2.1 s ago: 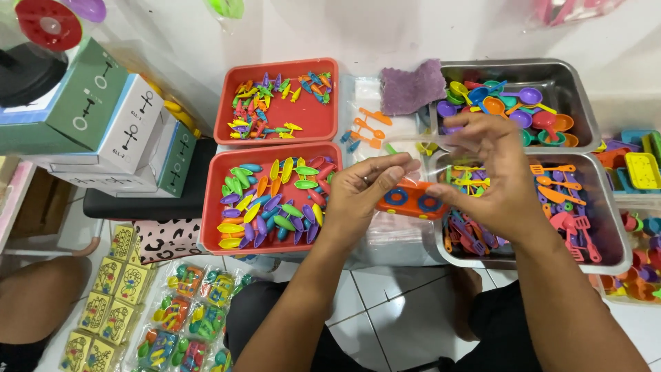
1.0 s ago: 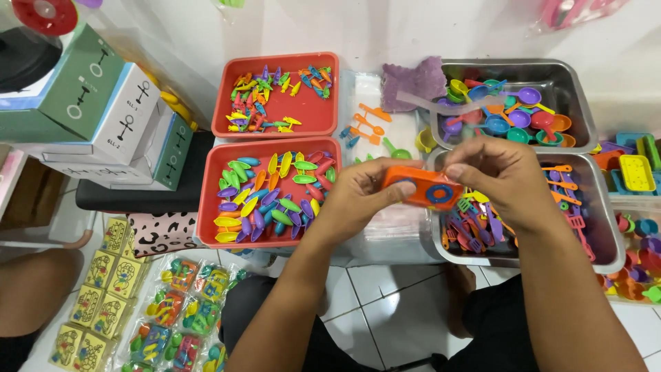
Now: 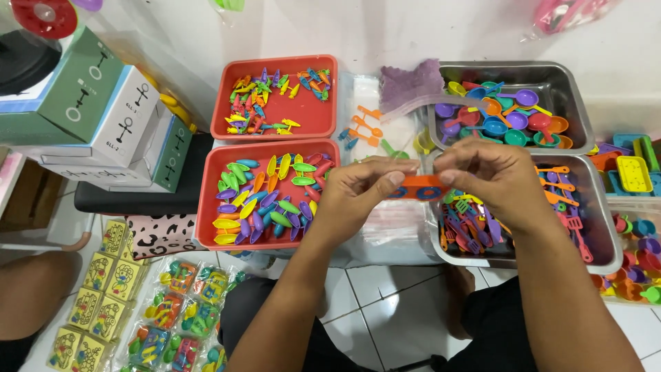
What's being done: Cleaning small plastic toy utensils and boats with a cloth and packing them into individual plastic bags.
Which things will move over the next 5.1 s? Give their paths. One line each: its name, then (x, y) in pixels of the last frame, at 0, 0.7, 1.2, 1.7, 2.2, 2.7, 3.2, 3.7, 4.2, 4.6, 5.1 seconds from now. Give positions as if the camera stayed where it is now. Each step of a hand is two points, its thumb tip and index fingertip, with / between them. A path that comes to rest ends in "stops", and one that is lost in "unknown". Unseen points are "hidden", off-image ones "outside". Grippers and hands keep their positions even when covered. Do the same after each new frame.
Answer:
orange toy stove: (417, 188) (417, 193) (413, 196) (408, 203) (409, 196) (395, 249) (383, 257) (376, 268) (360, 270) (352, 268) (350, 266)
clear zip bag: (429, 137) (418, 138) (422, 140) (418, 142) (399, 144) (375, 173) (373, 184) (383, 207) (369, 202) (361, 202) (364, 211)
joined orange toy cutlery set: (367, 124) (367, 124) (367, 124) (367, 124) (367, 124) (367, 124) (367, 124) (367, 124) (369, 113) (371, 105) (424, 191)
left hand: (399, 181)/(410, 169) (400, 178)/(404, 158) (393, 186)/(405, 175) (396, 177)/(399, 179) (381, 164)/(396, 158) (372, 160)/(380, 136) (362, 161)/(374, 152) (376, 182)/(384, 173) (367, 191)/(375, 181) (354, 179)/(364, 167) (371, 176)/(381, 168)
right hand: (444, 181)/(442, 166) (438, 202)/(436, 182) (441, 182)/(442, 175) (438, 185)/(439, 177) (419, 197)/(416, 188) (402, 249)/(393, 237) (405, 213)/(397, 207) (400, 142)/(396, 122) (364, 126)/(359, 114) (400, 107)/(386, 83) (488, 173)/(487, 149)

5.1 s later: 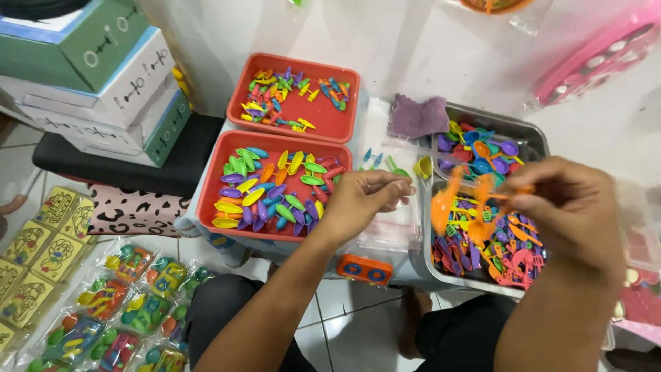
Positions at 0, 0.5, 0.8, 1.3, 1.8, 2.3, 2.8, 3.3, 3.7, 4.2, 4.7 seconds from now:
orange toy stove: (365, 270) (384, 271) (383, 274) (382, 273) (384, 271) (383, 270) (385, 270) (394, 265) (403, 257) (414, 247) (422, 251)
clear zip bag: (387, 219) (403, 224) (406, 225) (414, 223) (417, 225) (415, 223) (415, 221) (432, 205) (461, 181) (465, 165) (465, 171)
joined orange toy cutlery set: (475, 205) (446, 196) (449, 196) (487, 175) (470, 175) (451, 184) (436, 202) (454, 194) (474, 191) (462, 192) (461, 186)
left hand: (402, 188)/(410, 183) (412, 196)/(412, 186) (417, 205)/(419, 193) (424, 218)/(430, 203) (427, 225)/(437, 206) (426, 222)/(433, 206) (420, 213)/(429, 195) (423, 242)/(434, 217) (436, 236)/(446, 218) (422, 233)/(434, 220) (421, 249)/(407, 225)
right hand: (514, 203)/(518, 183) (454, 217)/(448, 183) (444, 200)/(442, 193) (497, 179)/(509, 165) (473, 180)/(492, 164) (459, 183)/(472, 165) (445, 193)/(437, 185) (472, 187)/(478, 178) (465, 201)/(467, 189) (473, 185)/(468, 165) (462, 188)/(457, 167)

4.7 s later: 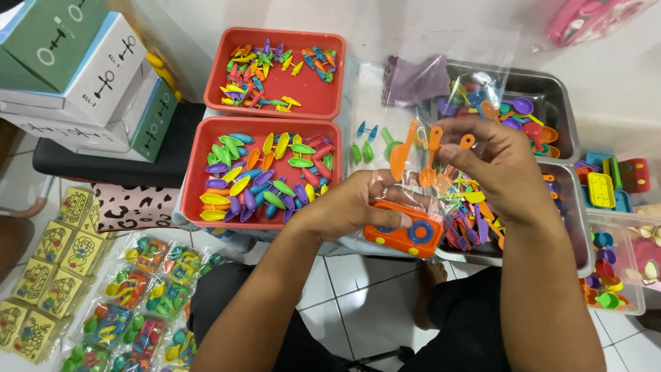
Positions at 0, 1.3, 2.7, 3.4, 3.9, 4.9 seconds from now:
orange toy stove: (403, 228) (408, 195) (414, 197) (410, 192) (413, 194) (408, 182)
clear zip bag: (446, 134) (459, 121) (458, 131) (454, 132) (470, 113) (450, 117)
left hand: (402, 227)/(386, 202) (403, 193)/(408, 194) (406, 224)/(415, 194) (400, 217)/(407, 192) (402, 217)/(405, 200) (398, 202)/(405, 180)
right hand: (445, 154)/(438, 130) (440, 159)/(444, 150) (437, 151)/(442, 143) (444, 161)/(442, 145) (448, 165)/(449, 123) (451, 148)/(452, 119)

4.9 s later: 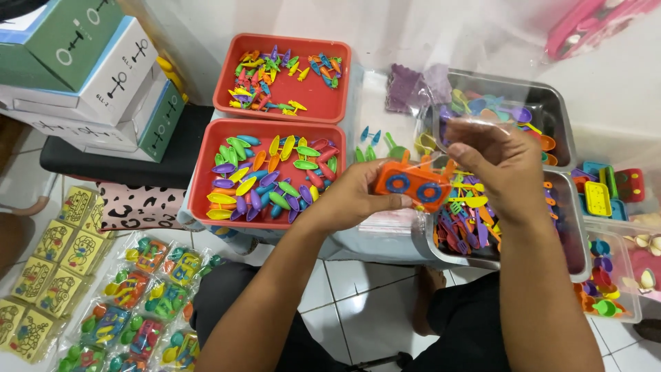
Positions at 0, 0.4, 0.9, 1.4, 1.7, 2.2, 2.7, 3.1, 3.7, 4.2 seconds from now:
orange toy stove: (413, 186) (412, 186) (409, 193) (376, 235) (372, 233) (370, 230) (363, 230) (368, 229) (385, 227) (385, 228)
clear zip bag: (454, 124) (459, 128) (444, 129) (385, 162) (379, 168) (380, 159) (372, 161) (382, 170) (421, 176) (421, 177)
joined orange toy cutlery set: (427, 165) (418, 164) (414, 175) (377, 218) (373, 213) (370, 211) (361, 211) (369, 210) hidden hidden
joined pair of green toy pieces: (365, 154) (365, 154) (365, 154) (365, 154) (365, 154) (365, 154) (383, 130) (489, 109) (463, 143) (434, 153)
left hand: (403, 206)/(410, 184) (403, 203)/(411, 174) (412, 214)/(418, 162) (388, 136)/(398, 114) (374, 134)/(384, 122) (368, 133)/(373, 122) (363, 133)/(374, 122) (388, 150)/(395, 132) (430, 181)/(435, 171) (428, 183)/(431, 174)
right hand: (455, 153)/(457, 126) (444, 172)/(444, 157) (440, 177)/(434, 161) (390, 229)/(380, 212) (411, 181)/(402, 157) (394, 173)/(390, 156) (410, 128)/(412, 124) (530, 114)/(537, 101) (484, 153)/(491, 142) (459, 161)/(459, 150)

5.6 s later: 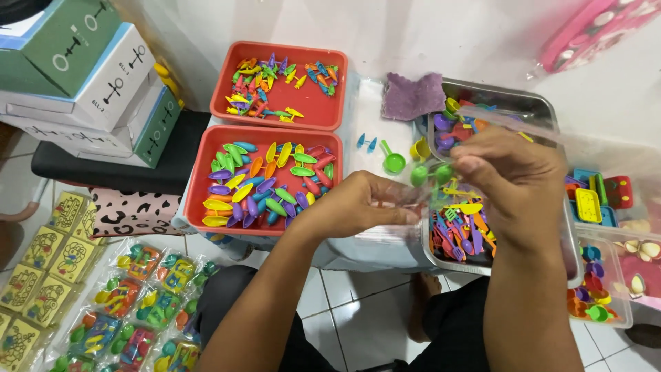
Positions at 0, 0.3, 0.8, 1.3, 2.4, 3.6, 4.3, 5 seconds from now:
orange toy stove: hidden (404, 214) (402, 213) (404, 210) (407, 198) (403, 181) (375, 239) (355, 226)
clear zip bag: (454, 160) (453, 142) (465, 122) (446, 143) (442, 143) (431, 136) (367, 171) (363, 168)
joined orange toy cutlery set: hidden hidden hidden hidden hidden (403, 164) (378, 220) (356, 208)
joined pair of green toy pieces: (431, 175) (412, 175) (403, 184) (410, 175) (396, 182) (393, 192) (363, 244) (349, 232)
left hand: (410, 222)/(417, 209) (410, 204)/(421, 195) (402, 214)/(413, 200) (394, 230)/(407, 186) (406, 202)/(413, 179) (397, 179)/(406, 160) (368, 140)/(377, 127) (367, 140)/(375, 125)
right hand: (462, 164)/(465, 155) (454, 171)/(455, 127) (438, 168)/(439, 135) (435, 170)/(431, 162) (421, 185)/(426, 163) (407, 178)/(408, 157) (390, 253)/(374, 227) (383, 152)/(382, 144)

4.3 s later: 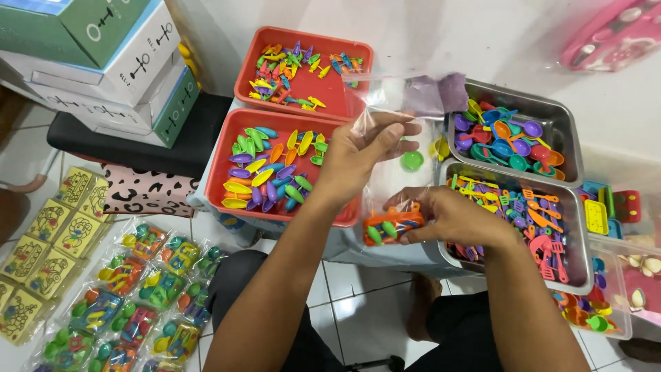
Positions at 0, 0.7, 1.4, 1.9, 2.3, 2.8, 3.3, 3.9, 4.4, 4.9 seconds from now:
orange toy stove: (393, 227) (379, 212) (386, 212) (377, 243) (386, 242) (394, 241) (393, 241) (401, 234) (408, 228) (434, 214)
clear zip bag: (393, 157) (391, 154) (401, 155) (405, 187) (416, 196) (429, 192) (424, 189) (415, 181) (435, 164) (509, 130)
joined orange toy cutlery set: (398, 209) (380, 194) (382, 215) (384, 231) (392, 231) (399, 230) (398, 231) (404, 223) (425, 210) (440, 200)
joined pair of green toy pieces: (381, 231) (372, 217) (379, 221) (365, 242) (372, 242) (380, 239) (380, 241) (389, 236) (393, 227) (415, 209)
joined pair of blue toy pieces: hidden hidden (399, 219) (473, 186) (472, 141) (474, 156) (464, 158) (449, 160) (458, 184) (453, 190)
left hand: (399, 124)/(409, 112) (398, 125)/(407, 110) (406, 132)/(419, 116) (426, 158)/(432, 147) (436, 176)/(444, 161) (440, 176)/(445, 160) (436, 172)/(444, 151) (437, 149)/(449, 131) (435, 214)/(447, 127) (426, 228)/(448, 206)
right hand: (408, 242)/(392, 215) (403, 141)/(402, 133) (411, 220)/(401, 216) (490, 188)/(486, 177) (487, 149)/(490, 136) (488, 163)/(485, 151) (496, 141)/(489, 123) (417, 201)/(413, 187) (445, 202)/(442, 183) (502, 159)/(495, 130)

